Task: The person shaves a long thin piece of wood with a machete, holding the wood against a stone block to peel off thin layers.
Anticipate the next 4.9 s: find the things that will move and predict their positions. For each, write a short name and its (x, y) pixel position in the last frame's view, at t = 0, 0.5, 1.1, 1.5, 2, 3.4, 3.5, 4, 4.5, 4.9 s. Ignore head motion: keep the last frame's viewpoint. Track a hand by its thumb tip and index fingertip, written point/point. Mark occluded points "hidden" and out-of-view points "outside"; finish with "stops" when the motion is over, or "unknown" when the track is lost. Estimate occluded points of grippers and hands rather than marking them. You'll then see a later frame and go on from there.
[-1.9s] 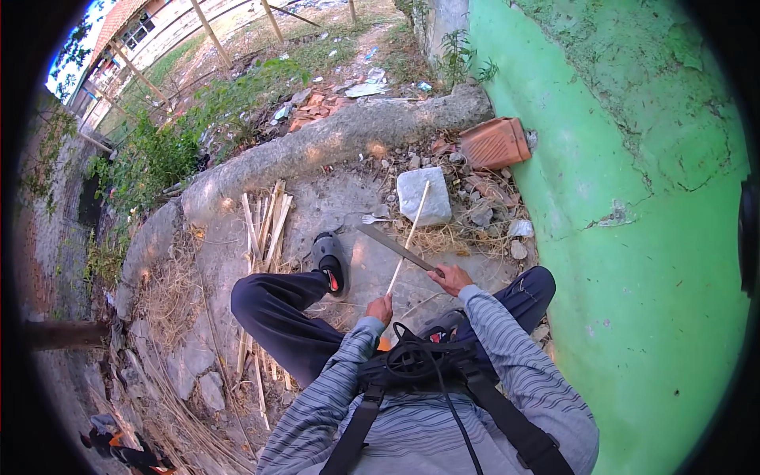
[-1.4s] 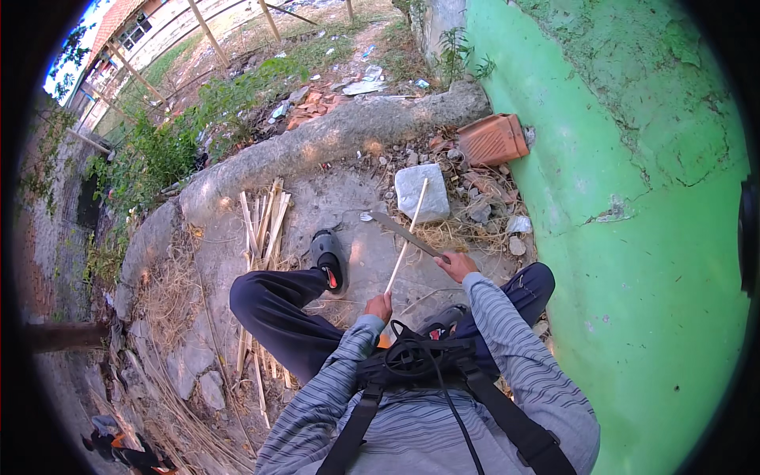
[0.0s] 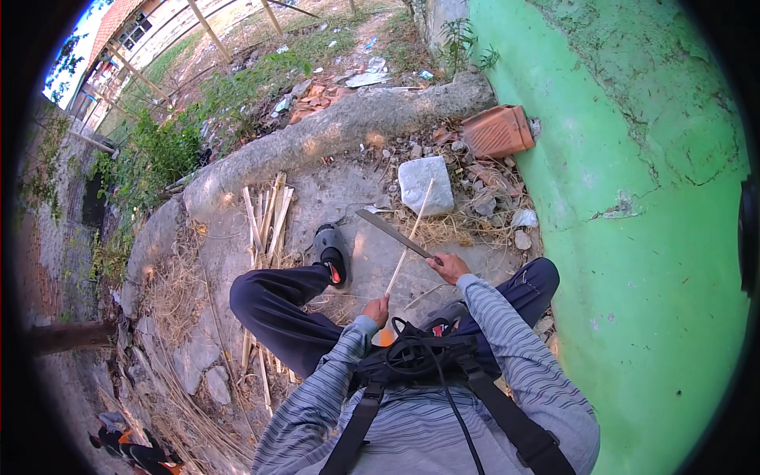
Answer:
long thin wooden strip: (404, 253) (404, 255) (409, 254) (407, 256) (401, 268) (370, 287) (373, 302) (366, 300) (356, 253) (351, 246)
machete: (401, 239) (398, 242) (412, 231) (419, 223) (409, 214) (400, 193) (423, 182) (422, 186) (445, 229) (473, 239)
left hand: (388, 294)/(385, 309) (388, 295)/(384, 311) (390, 294)/(387, 307) (389, 296)/(388, 308) (378, 317)/(372, 322) (347, 344)/(341, 349) (347, 355)/(341, 360) (341, 367)/(335, 373) (336, 319)/(333, 329) (335, 315)/(335, 324)
right hand: (427, 261)/(434, 262) (424, 263)/(434, 264) (434, 252)/(444, 253) (435, 247)/(444, 249) (430, 240)/(441, 243) (425, 220)/(433, 221) (437, 212)/(445, 217) (440, 217)/(446, 222) (446, 264)/(456, 263) (463, 262)/(468, 267)

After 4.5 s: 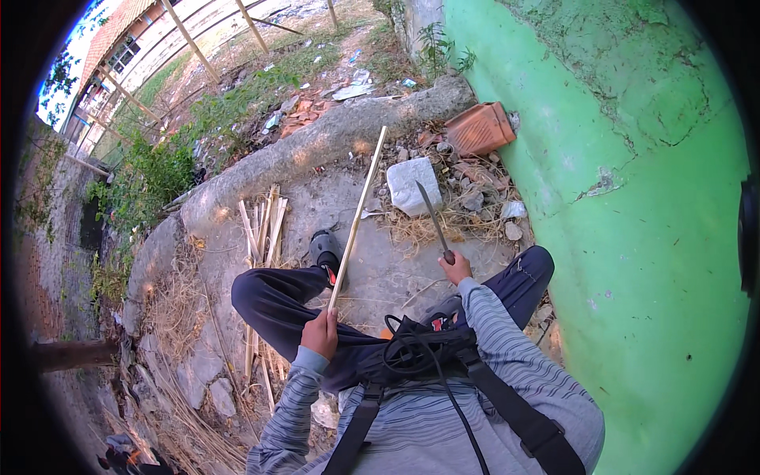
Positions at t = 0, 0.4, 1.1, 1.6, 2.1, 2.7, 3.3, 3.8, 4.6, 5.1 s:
long thin wooden strip: (349, 247) (344, 239) (238, 216) (284, 209) (437, 181) (406, 209) (394, 242) (401, 239) (400, 247) (397, 246)
machete: (436, 224) (464, 233) (426, 270) (469, 244) (470, 242) (473, 245) (440, 240) (397, 245) (397, 232) (392, 241)
left hand: (333, 311)/(331, 322) (332, 306)/(332, 316) (276, 360)/(292, 372) (301, 343)/(314, 355) (387, 307)/(377, 312) (383, 263)/(380, 279) (385, 276)/(385, 285) (390, 276)/(388, 287) (389, 286)/(387, 301) (387, 288)/(387, 304)
right hand: (439, 258)/(449, 257) (457, 256)/(462, 261) (424, 283)/(428, 285) (462, 249)/(462, 256) (460, 248)/(460, 254) (460, 257)/(463, 262) (445, 261)/(439, 268) (419, 272)/(429, 270) (424, 264)/(426, 262) (428, 268)/(430, 265)

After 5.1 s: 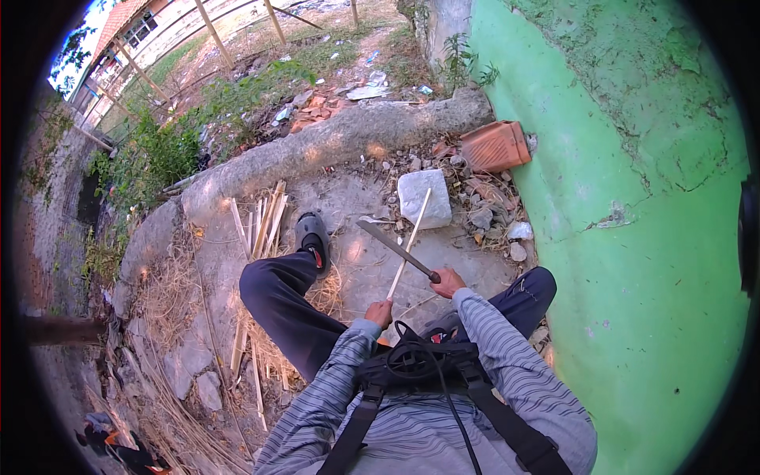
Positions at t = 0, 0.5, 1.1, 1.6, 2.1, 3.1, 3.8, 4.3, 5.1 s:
machete: (400, 252) (397, 263) (405, 244) (391, 259) (407, 239) (407, 261) (398, 257) (382, 274) (383, 275)
right hand: (434, 283)/(436, 280) (436, 285)/(437, 281) (436, 276)/(437, 273) (431, 283)/(431, 280) (429, 275)/(433, 273) (412, 292)/(410, 294) (425, 292)/(431, 292) (420, 303)/(423, 300) (421, 302)/(424, 299)

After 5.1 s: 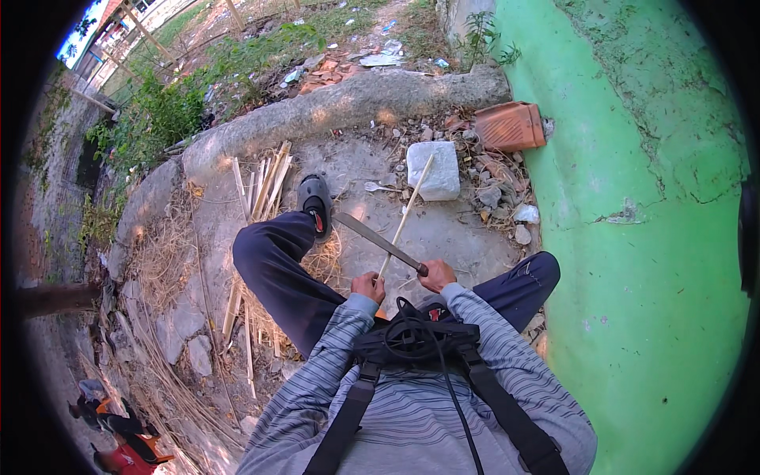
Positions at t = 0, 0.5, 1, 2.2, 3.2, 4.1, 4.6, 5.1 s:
left hand: (382, 280)/(380, 279) (383, 280)/(381, 280) (385, 282)/(379, 288) (374, 288)/(378, 294) (372, 292)/(372, 295) (368, 293)/(371, 298) (370, 295)/(372, 300) (368, 300)/(370, 307)
right hand: (421, 274)/(424, 272) (421, 278)/(423, 276) (417, 280)/(422, 278) (404, 278)/(417, 279) (409, 266)/(423, 266) (413, 272)/(423, 271) (413, 254)/(427, 257) (417, 249)/(429, 252)

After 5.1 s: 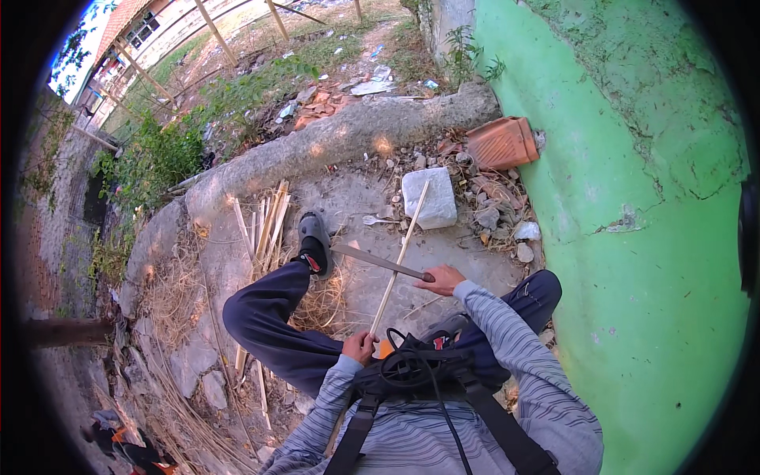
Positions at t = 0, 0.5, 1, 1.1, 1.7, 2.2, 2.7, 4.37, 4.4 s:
machete: (384, 262) (391, 258) (379, 276) (379, 276) (395, 242) (399, 237) (398, 240) (410, 230) (409, 231)
right hand: (418, 281)/(431, 282) (439, 277)/(435, 273) (428, 299)/(426, 294) (430, 295)/(427, 290) (430, 278)/(428, 274) (431, 274)/(430, 270) (437, 271)/(435, 268) stops

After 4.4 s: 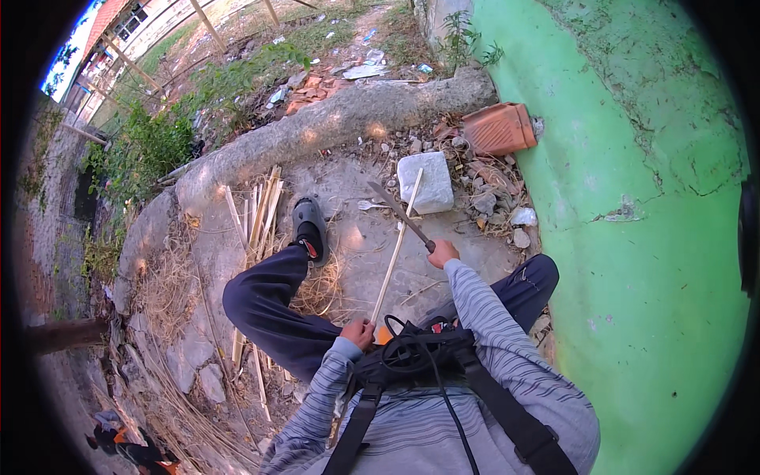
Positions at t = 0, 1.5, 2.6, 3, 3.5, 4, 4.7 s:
machete: (404, 217) (378, 244) (396, 225) (398, 225) (397, 224) (399, 247) (421, 228)
left hand: (374, 322)/(371, 326) (389, 269)/(390, 282) (388, 280)/(388, 292) (386, 282)/(386, 295) stops
right hand: (431, 253)/(432, 249) (420, 269)/(422, 269) (425, 257)/(427, 257) (427, 259)/(428, 258) (428, 260)/(430, 259) (439, 270)/(440, 268) (448, 260)/(450, 259)

